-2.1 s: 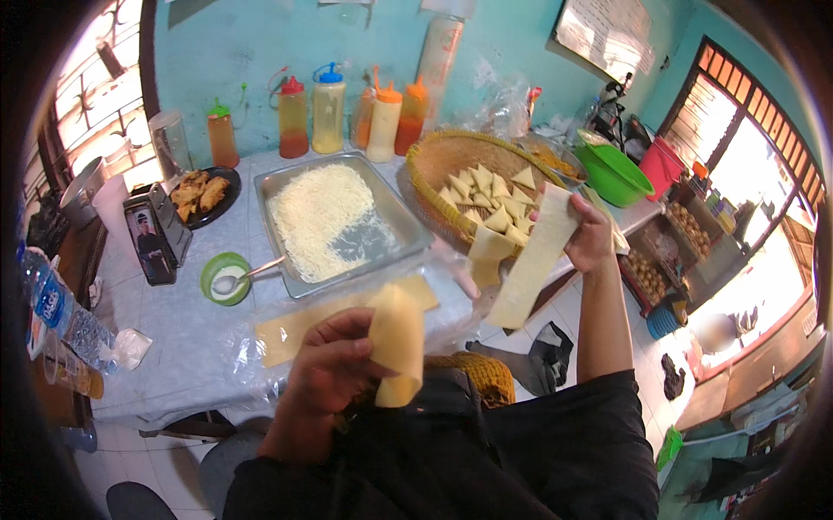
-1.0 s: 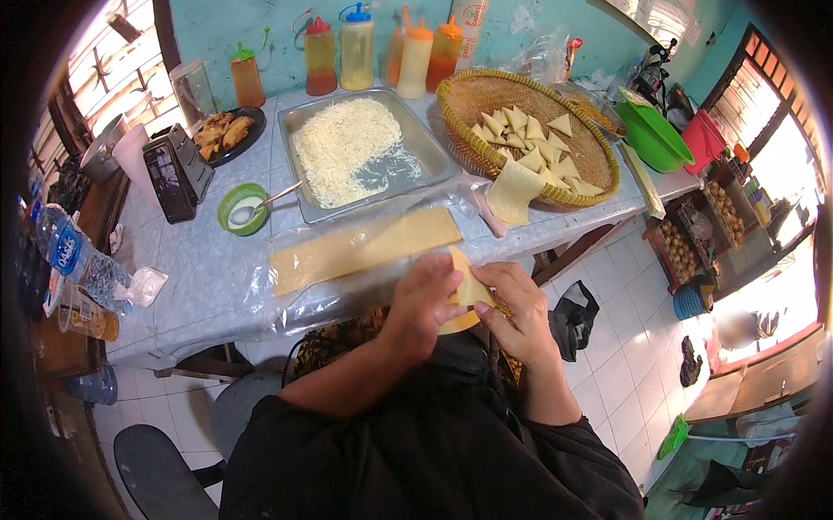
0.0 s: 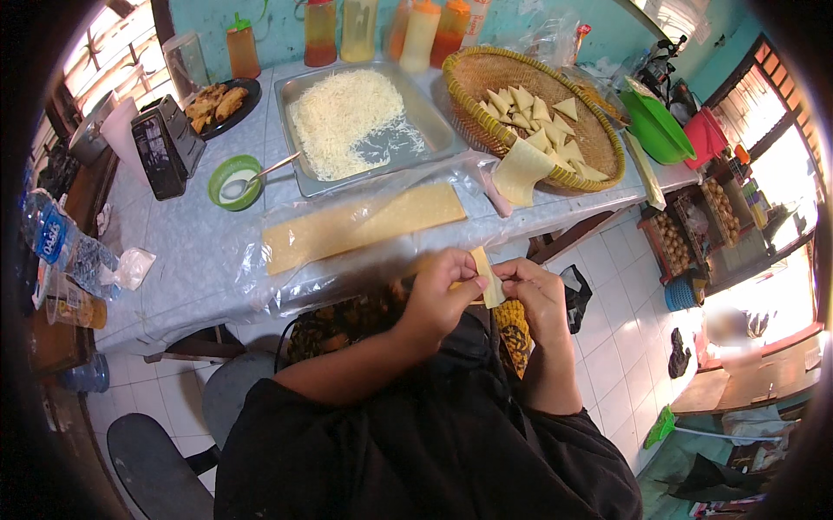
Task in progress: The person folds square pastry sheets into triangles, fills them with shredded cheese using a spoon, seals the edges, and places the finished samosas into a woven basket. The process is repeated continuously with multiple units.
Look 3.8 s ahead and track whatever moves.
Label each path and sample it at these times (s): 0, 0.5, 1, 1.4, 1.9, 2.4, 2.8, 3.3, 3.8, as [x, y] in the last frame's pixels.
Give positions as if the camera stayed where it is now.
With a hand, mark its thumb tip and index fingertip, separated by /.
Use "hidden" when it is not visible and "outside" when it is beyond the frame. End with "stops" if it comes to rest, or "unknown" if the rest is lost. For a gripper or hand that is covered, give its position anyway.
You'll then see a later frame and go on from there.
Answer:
pale yellow pastry strip: [487, 277] [480, 270] [493, 250] [492, 244] [494, 250] [491, 239] [386, 209] [300, 214] [358, 291]
pale yellow pastry strip: hidden hidden hidden hidden hidden [527, 252] [533, 249] [594, 255] [563, 185]
left hand: [482, 281]/[477, 269] [474, 269]/[472, 258] [504, 279]/[484, 235] [482, 251]/[477, 251] [506, 279]/[498, 270] [462, 237]/[469, 235] [269, 203]/[302, 167] [233, 202]/[253, 165] [325, 247]/[322, 230]
right hand: [508, 287]/[492, 276] [502, 276]/[497, 271] [509, 262]/[505, 261] [530, 254]/[517, 251] [523, 275]/[494, 228] [562, 238]/[527, 220] [598, 237]/[573, 213] [630, 235]/[605, 216] [617, 120]/[580, 109]

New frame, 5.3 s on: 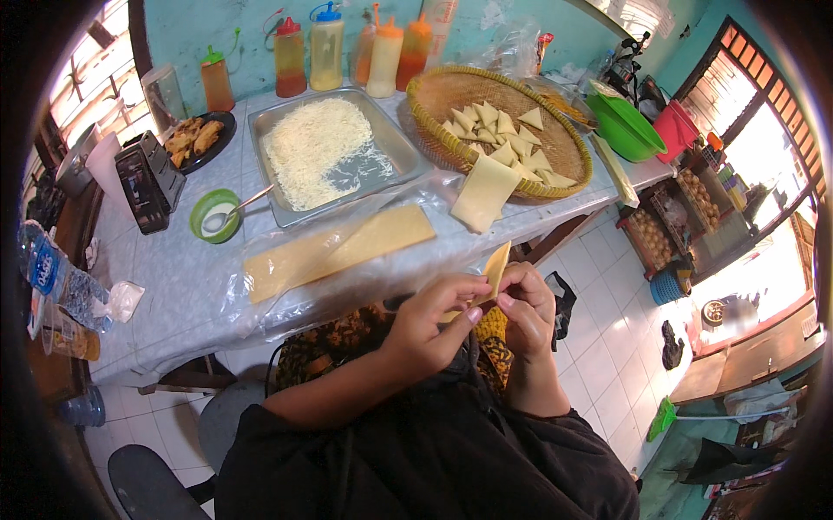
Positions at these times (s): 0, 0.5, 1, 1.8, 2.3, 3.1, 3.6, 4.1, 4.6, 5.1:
pale yellow pastry strip: [495, 272] [487, 269] [476, 273] [474, 284] [467, 289] [493, 270] [494, 270] [479, 276] [455, 278] [391, 222]
pale yellow pastry strip: hidden hidden hidden hidden hidden hidden hidden hidden [478, 288] [519, 268]
left hand: [476, 312]/[484, 287] [471, 314]/[483, 293] [466, 316]/[473, 304] [452, 300]/[452, 293] [441, 280]/[439, 265] [477, 329]/[491, 285] [478, 329]/[495, 289] [459, 304]/[463, 290] [427, 269]/[427, 267] [304, 194]/[327, 177]
right hand: [501, 296]/[498, 286] [488, 304]/[488, 294] [481, 312]/[482, 304] [479, 313]/[474, 302] [490, 285]/[491, 283] [495, 306]/[497, 293] [494, 304]/[499, 294] [478, 307]/[477, 301] [503, 284]/[477, 274] [594, 266]/[573, 252]

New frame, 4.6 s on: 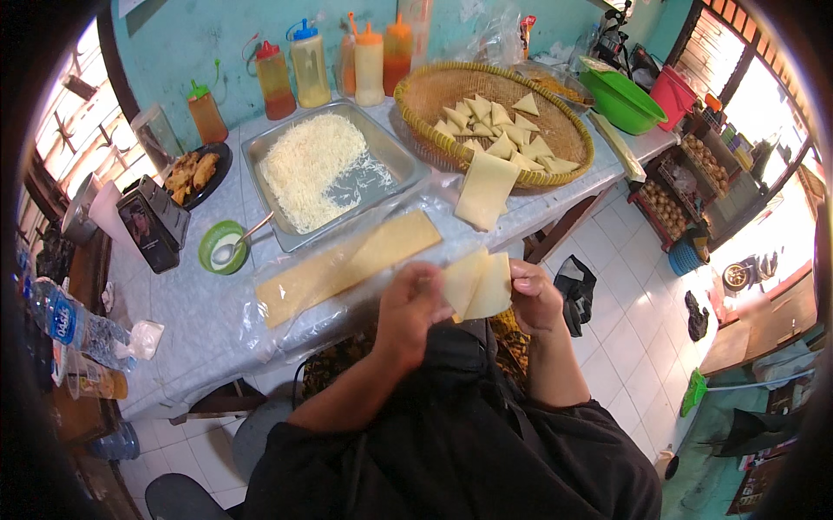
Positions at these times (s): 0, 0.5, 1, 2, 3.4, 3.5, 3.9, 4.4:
pale yellow pastry strip: [465, 282] [392, 235] [272, 247] [364, 209] [429, 283] [428, 284] [445, 287] [433, 285]
pale yellow pastry strip: [492, 286] [531, 261] [558, 270] [487, 180] stops
left hand: [435, 276]/[436, 274] [302, 219]/[323, 199] [193, 206]/[204, 185] [277, 128]/[279, 93] [482, 334]/[487, 293] [494, 354]/[500, 298] [468, 354]/[474, 301] [413, 313]/[424, 249]
right hand: [513, 283]/[486, 275] [604, 253]/[581, 241] [625, 255]/[611, 240] [392, 323]/[371, 301] [529, 274]/[482, 276] [523, 278]/[482, 281] [484, 291]/[450, 279] [462, 279]/[455, 254]

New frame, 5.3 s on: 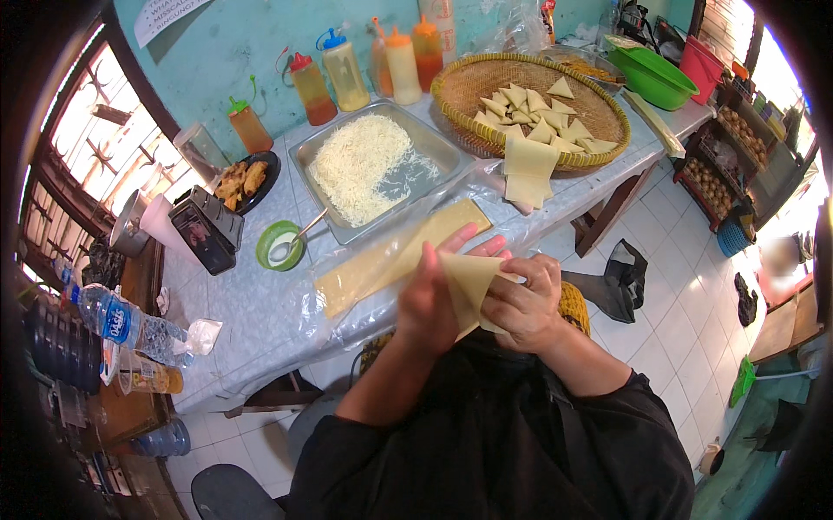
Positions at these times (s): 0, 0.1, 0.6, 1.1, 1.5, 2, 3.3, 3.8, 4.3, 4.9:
pale yellow pastry strip: [470, 286] [466, 287] [482, 274] [428, 226] [299, 113] [314, 100] [382, 157] [390, 163] [383, 166] [368, 141]
left hand: [426, 243]/[477, 227] [432, 243]/[472, 228] [417, 254]/[463, 231] [440, 249]/[461, 213] [306, 118]/[313, 103] [327, 114]/[324, 93] [387, 183]/[374, 148] [390, 192]/[387, 156] [401, 182]/[389, 153] [371, 144]/[373, 137]
right hand: [490, 317]/[483, 303] [488, 323]/[481, 308] [507, 274]/[494, 220] [436, 203]/[387, 172] [421, 200]/[417, 194] [387, 178]/[375, 174] [424, 206]/[410, 210] [388, 135]/[363, 139] [381, 153]/[369, 143] [403, 228]/[395, 229]

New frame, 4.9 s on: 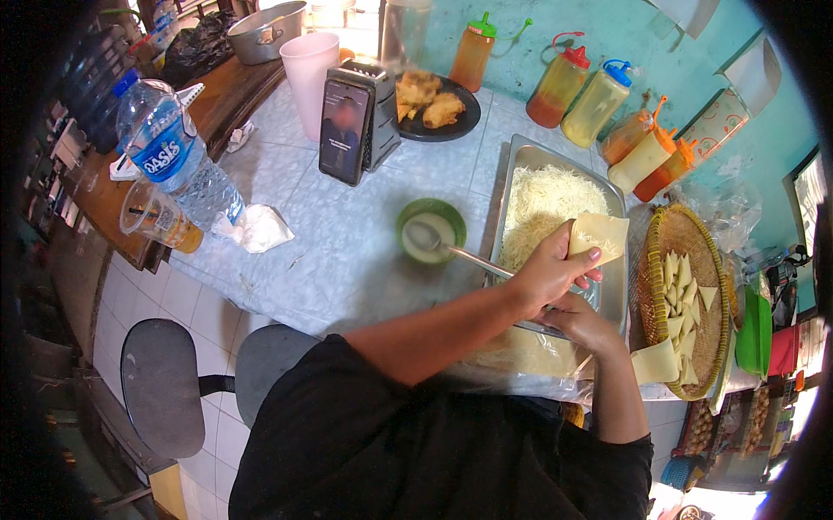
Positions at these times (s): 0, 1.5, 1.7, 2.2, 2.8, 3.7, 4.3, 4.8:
pale yellow pastry strip: [597, 239] [582, 265] [580, 261] [579, 258] [587, 246] [585, 243] [591, 267] [590, 272]
left hand: [602, 252]/[601, 236] [574, 290]/[587, 263] [589, 283]/[592, 263] [592, 276]/[588, 266] [589, 267]/[589, 244] [577, 270]/[584, 229] [584, 293]/[597, 269] [602, 282]/[605, 277]
right hand: [537, 318]/[528, 307] [604, 266]/[598, 248] [601, 267]/[592, 244] [598, 263]/[589, 236] [556, 323]/[553, 320] [557, 321]/[556, 315] [615, 266]/[609, 254] [613, 265]/[607, 249]

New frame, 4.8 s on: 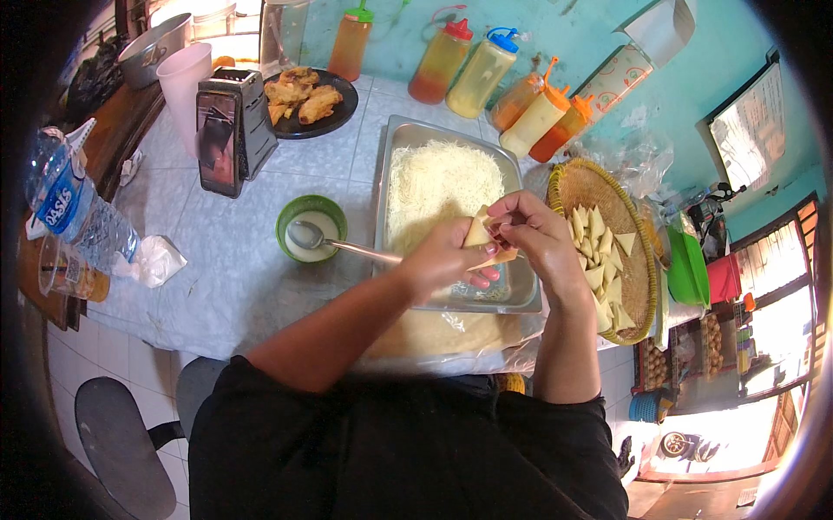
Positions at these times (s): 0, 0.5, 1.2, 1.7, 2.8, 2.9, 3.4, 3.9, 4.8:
pale yellow pastry strip: [485, 239] [491, 231] [498, 241] [493, 233] [502, 244] [500, 244] [470, 188] [502, 249] [504, 255]
left hand: [499, 247]/[504, 241] [498, 241]/[501, 234] [503, 251]/[508, 245] [502, 241]/[509, 235] [510, 246]/[514, 240] [512, 247]/[518, 242] [474, 189]/[479, 182] [501, 255]/[507, 239] [482, 232]/[498, 237]
right hand: [507, 227]/[498, 212] [536, 230]/[525, 214] [535, 238]/[535, 229] [528, 264]/[519, 239] [493, 281]/[505, 224] [509, 278]/[507, 224] [501, 254]/[498, 245] [533, 281]/[489, 212] [496, 259]/[499, 224]

